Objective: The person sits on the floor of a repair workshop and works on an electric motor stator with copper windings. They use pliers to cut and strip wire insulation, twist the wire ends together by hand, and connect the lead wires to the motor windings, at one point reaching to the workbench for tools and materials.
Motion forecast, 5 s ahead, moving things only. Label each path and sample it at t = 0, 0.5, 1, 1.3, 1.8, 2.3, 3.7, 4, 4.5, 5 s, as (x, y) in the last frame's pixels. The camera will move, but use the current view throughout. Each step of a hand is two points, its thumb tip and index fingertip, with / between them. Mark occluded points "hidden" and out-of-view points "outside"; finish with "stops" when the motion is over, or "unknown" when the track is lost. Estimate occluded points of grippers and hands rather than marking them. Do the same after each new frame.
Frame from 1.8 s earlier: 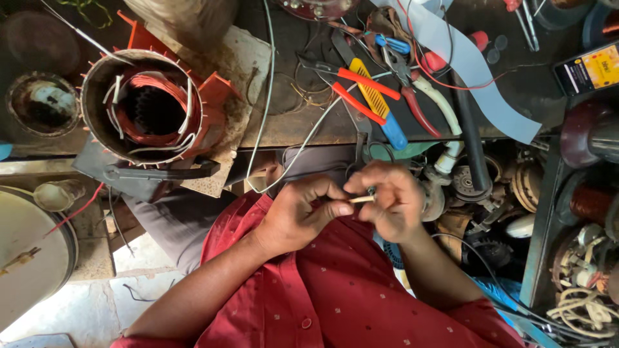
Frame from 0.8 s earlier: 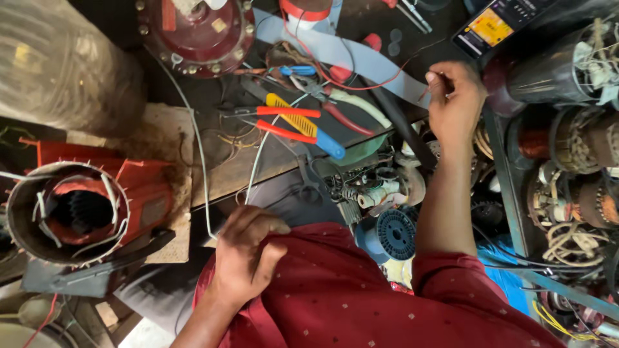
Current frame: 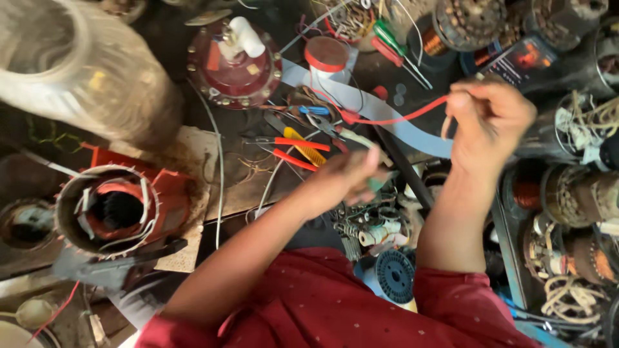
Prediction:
short cream insulation sleeve: (446, 127) (529, 189) (411, 177) (317, 167) (286, 210) (97, 208) (206, 247) (237, 228) (302, 187) (289, 201)
red lead wire: (387, 122) (418, 128) (305, 179) (256, 262) (234, 274) (214, 313) (216, 279) (238, 271) (249, 258) (244, 259)
left hand: (371, 148)/(382, 160) (327, 80)/(347, 76) (294, 219)/(300, 218) (252, 288)/(246, 262) (230, 295)/(223, 276) (216, 329)/(215, 309) (212, 297)/(208, 285) (235, 287)/(233, 280) (249, 273)/(241, 262) (247, 274)/(239, 264)
right hand: (458, 97)/(471, 93) (560, 159)/(543, 163) (445, 161)/(450, 135) (316, 178)/(329, 128) (288, 207)/(286, 158) (95, 199)/(75, 187) (225, 271)/(219, 267) (249, 254)/(244, 250) (302, 210)/(302, 179) (284, 221)/(284, 186)

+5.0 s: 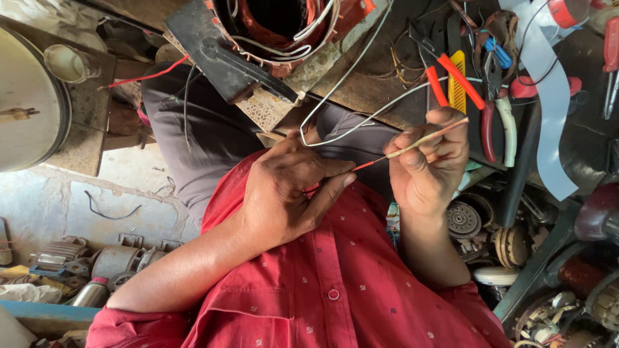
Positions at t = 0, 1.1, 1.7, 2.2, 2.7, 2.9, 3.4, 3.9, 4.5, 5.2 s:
short cream insulation sleeve: (427, 138) (391, 168) (368, 196) hidden hidden hidden hidden hidden hidden hidden
red lead wire: (364, 166) (345, 168) (352, 198) (355, 193) (351, 203) (348, 193) (286, 152) (297, 144) (317, 147) (311, 169)
left hand: (350, 183)/(350, 167) (333, 177)/(335, 163) (335, 204)/(343, 195) (335, 199)/(334, 191) (335, 210)/(351, 199) (337, 199)/(338, 190) (333, 216)/(344, 208) (326, 205)/(330, 201) (331, 205)/(338, 202) (348, 213)/(358, 204)
right hand: (407, 154)/(431, 119) (377, 168)/(402, 129) (363, 200)/(378, 181) (376, 209)/(374, 195) (354, 219)/(348, 208) (368, 207)/(366, 184) (353, 218)/(350, 206) (334, 225)/(339, 213) (348, 223)/(355, 211) (371, 218)/(371, 208)

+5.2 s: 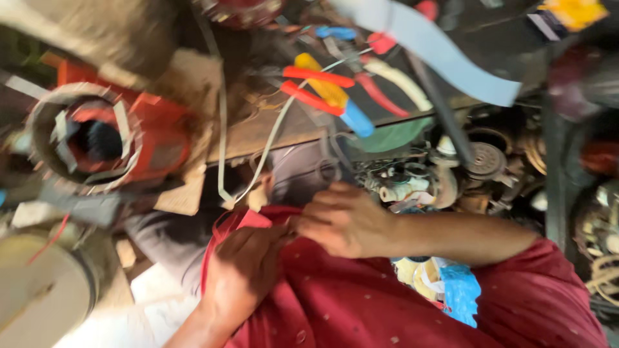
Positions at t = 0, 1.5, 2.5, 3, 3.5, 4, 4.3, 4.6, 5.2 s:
short cream insulation sleeve: hidden hidden (67, 125) (56, 107) (64, 108) (45, 177) hidden hidden hidden
red lead wire: (219, 224) (151, 174) (55, 196) (40, 204) (52, 221) (46, 213) (124, 212) (237, 148) (298, 136)
left hand: (281, 240)/(282, 229) (157, 248)/(179, 247) (56, 279)/(59, 271) (45, 313)/(38, 309) (77, 344)/outside outside (66, 314)/(76, 277) (132, 259)/(148, 241) (230, 219)/(241, 204)
right hand: (310, 232)/(299, 224) (183, 168)/(175, 146) (26, 86)/(45, 73) (19, 78)/(33, 64) (34, 79)/(38, 67) (38, 151)/(49, 133) (129, 184)/(134, 173) (194, 105)/(185, 100) (333, 83)/(305, 69)

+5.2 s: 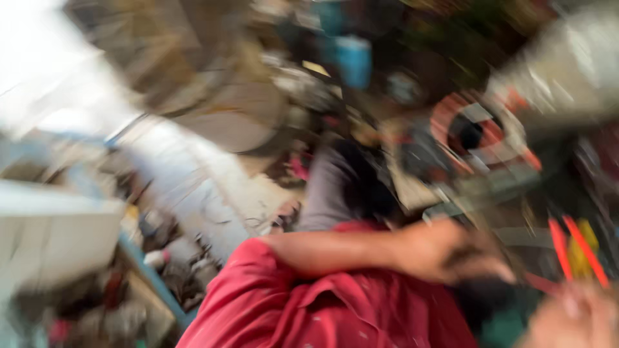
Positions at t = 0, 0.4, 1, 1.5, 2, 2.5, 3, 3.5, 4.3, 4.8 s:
short cream insulation sleeve: hidden hidden hidden (441, 141) hidden hidden hidden hidden (467, 98) (450, 115)
red lead wire: (542, 283) (469, 283) (508, 230) (505, 209) (508, 255) (493, 233) (501, 165) (485, 117) (449, 126) (429, 131)
long white sleeving tube: (435, 226) (435, 226) (435, 226) (435, 226) (435, 226) (419, 233) (456, 263) (449, 211) (438, 190) (439, 201)
left hand: (494, 275)/(500, 275) (523, 152)/(523, 162) (457, 111)/(474, 130) (444, 103)/(455, 117) (467, 246)/(462, 250) (448, 223)/(458, 233) (465, 162)/(473, 169) (464, 120)/(475, 96) (453, 118)/(449, 111) (429, 138)/(426, 118)
right hand: outside (470, 248)/(476, 233) (558, 343)/outside outside (521, 331)/(515, 309) (545, 169)/(571, 174) outside (519, 124)/(507, 108) (485, 106)/(492, 90) (485, 108)/(479, 101)

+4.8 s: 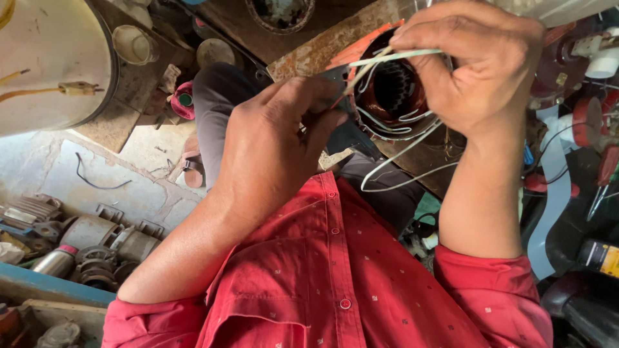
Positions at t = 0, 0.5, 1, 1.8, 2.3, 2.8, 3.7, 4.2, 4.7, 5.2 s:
short cream insulation sleeve: (366, 70) (367, 70) (440, 133) (523, 121) (584, 207) (585, 186) stops
red lead wire: (339, 101) (334, 108) (400, 166) (499, 218) (493, 204) (475, 192) (467, 175) (459, 179) (449, 181) (457, 180)
long white sleeving tube: (364, 183) (357, 182) (381, 212) (405, 265) (461, 272) (458, 258) (475, 261) (453, 259) (449, 268) (457, 188)
left hand: (340, 117)/(332, 88) (315, 136)/(314, 119) (408, 187)/(400, 175) (511, 132)/(517, 139) (468, 255)/(506, 253) (458, 246)/(486, 246) (487, 247)/(514, 246) (493, 234)/(514, 235) (469, 242)/(502, 245) (473, 254)/(505, 252)
right hand: (413, 44)/(404, 39) (420, 40)/(411, 38) (509, 107)/(502, 105) (497, 278)/(501, 276) (488, 266)/(502, 267) (498, 286)/(505, 261) (508, 268)/(510, 267) (549, 317)/(540, 286) (504, 286)/(509, 283) (488, 271)/(496, 271)

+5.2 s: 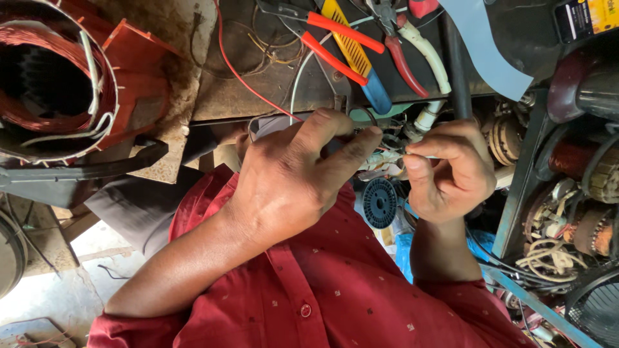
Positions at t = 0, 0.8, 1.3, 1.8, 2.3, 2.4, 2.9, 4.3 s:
red lead wire: (251, 91) (246, 88) (258, 85) (273, 85) (262, 91) (262, 92) (266, 93) (269, 90)
left hand: (350, 156)/(375, 130) (351, 154)/(373, 125) (361, 156)/(377, 132) (364, 154)/(376, 132) (338, 153)/(358, 130) (340, 154)/(359, 129) (345, 153)/(361, 130) (348, 141)/(358, 124)
right hand: (404, 151)/(417, 143) (390, 148)/(408, 138) (381, 145)/(401, 135) (383, 141)/(396, 132) (396, 135)/(401, 129) (394, 136)/(400, 130) (383, 135)/(389, 131) (379, 136)/(391, 126)

